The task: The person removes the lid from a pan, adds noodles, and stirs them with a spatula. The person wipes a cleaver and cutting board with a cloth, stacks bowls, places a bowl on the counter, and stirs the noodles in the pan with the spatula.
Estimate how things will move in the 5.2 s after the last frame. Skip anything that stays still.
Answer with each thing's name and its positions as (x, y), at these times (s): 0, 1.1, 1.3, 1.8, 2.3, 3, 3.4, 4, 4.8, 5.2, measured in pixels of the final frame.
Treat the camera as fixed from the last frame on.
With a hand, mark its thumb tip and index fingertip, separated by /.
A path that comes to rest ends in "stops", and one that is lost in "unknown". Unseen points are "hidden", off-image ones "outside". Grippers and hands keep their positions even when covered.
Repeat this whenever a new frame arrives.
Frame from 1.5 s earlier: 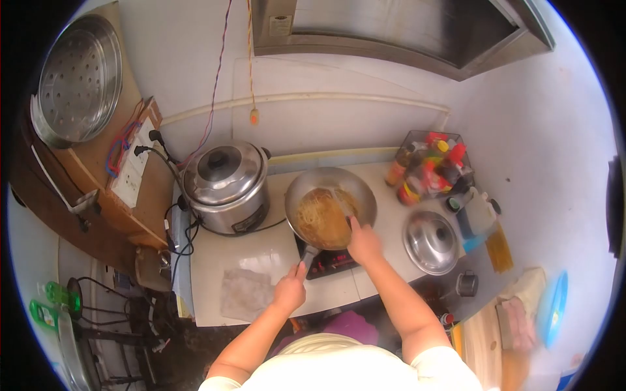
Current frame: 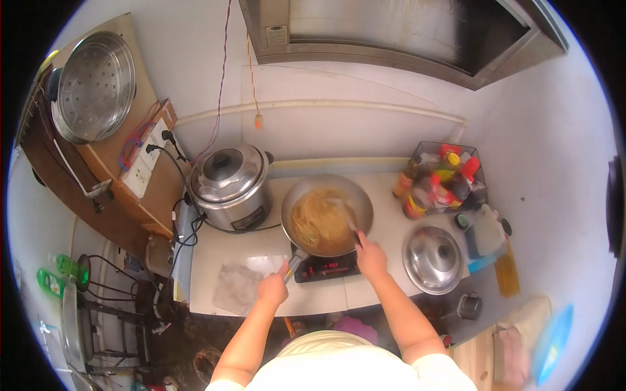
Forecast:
metal spatula with red and black handle: (349, 220) (351, 249) (351, 250) (350, 253) (350, 254) (348, 254) (347, 253) (359, 247) (344, 218) (337, 239)
right hand: (357, 247)/(359, 232) (372, 282)/(369, 266) (371, 284)/(369, 267) (370, 290)/(368, 272) (369, 291)/(367, 274) (367, 293)/(366, 274) (366, 293)/(364, 274) (381, 281)/(378, 263) (351, 245)/(353, 231) (364, 264)/(358, 250)

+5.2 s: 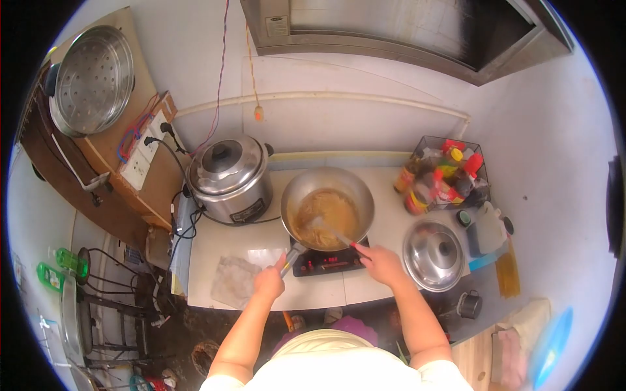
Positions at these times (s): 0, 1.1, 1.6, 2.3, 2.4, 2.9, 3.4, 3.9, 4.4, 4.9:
metal spatula with red and black handle: (335, 234) (356, 225) (361, 225) (335, 218) (332, 223) (340, 222) (336, 218) (335, 206) (335, 205) (331, 210)
right hand: (364, 260)/(357, 245) (369, 254)/(369, 240) (366, 245)/(368, 233) (349, 246)/(349, 232) (351, 251)/(348, 236) (355, 247)/(355, 233) (353, 249)/(353, 236) (342, 236)/(345, 223) (341, 237)/(345, 224) (336, 242)/(339, 226)

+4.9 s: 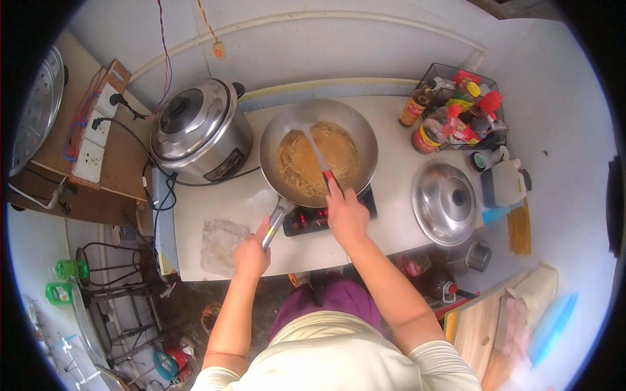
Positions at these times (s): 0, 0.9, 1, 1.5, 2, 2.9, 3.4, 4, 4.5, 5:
metal spatula with red and black handle: (320, 159) (364, 207) (358, 198) (343, 162) (336, 203) (337, 197) stops
right hand: (329, 200)/(332, 180) (403, 248)/(401, 228) (391, 236)/(389, 217) (363, 199)/(364, 182) (377, 238)/(374, 223) (361, 250)/(359, 223) stops

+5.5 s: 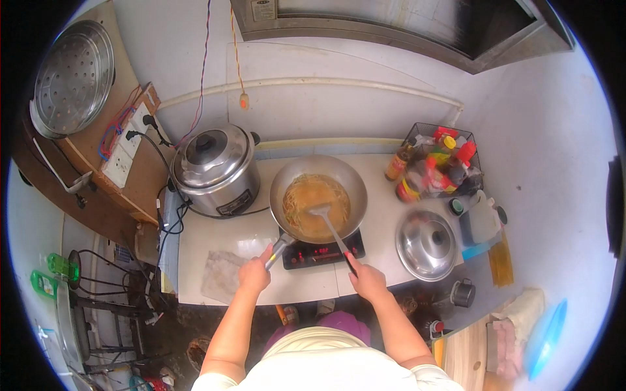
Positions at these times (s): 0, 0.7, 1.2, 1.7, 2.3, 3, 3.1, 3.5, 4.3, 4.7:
metal spatula with red and black handle: (334, 232) (334, 232) (342, 222) (321, 219) (353, 217) (344, 234) (354, 235) (346, 234) (324, 216) (346, 222)
right hand: (352, 276)/(350, 254) (352, 277)/(351, 254) (353, 257)/(356, 240) (342, 250)/(339, 232) (369, 246)/(369, 230) (368, 262)/(367, 246) (376, 262)/(375, 245) (373, 262)/(371, 247) (343, 250)/(343, 233) (368, 250)/(367, 237)

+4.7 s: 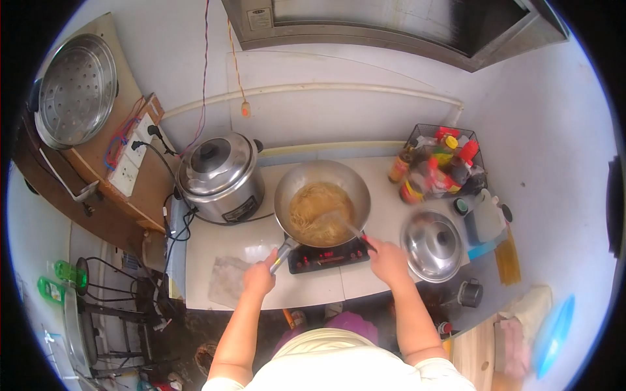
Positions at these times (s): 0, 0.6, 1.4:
metal spatula with red and black handle: (348, 226) (336, 213) (336, 232)
right hand: (371, 252)/(370, 239) (343, 240)/(347, 226) (356, 277)/(356, 256)

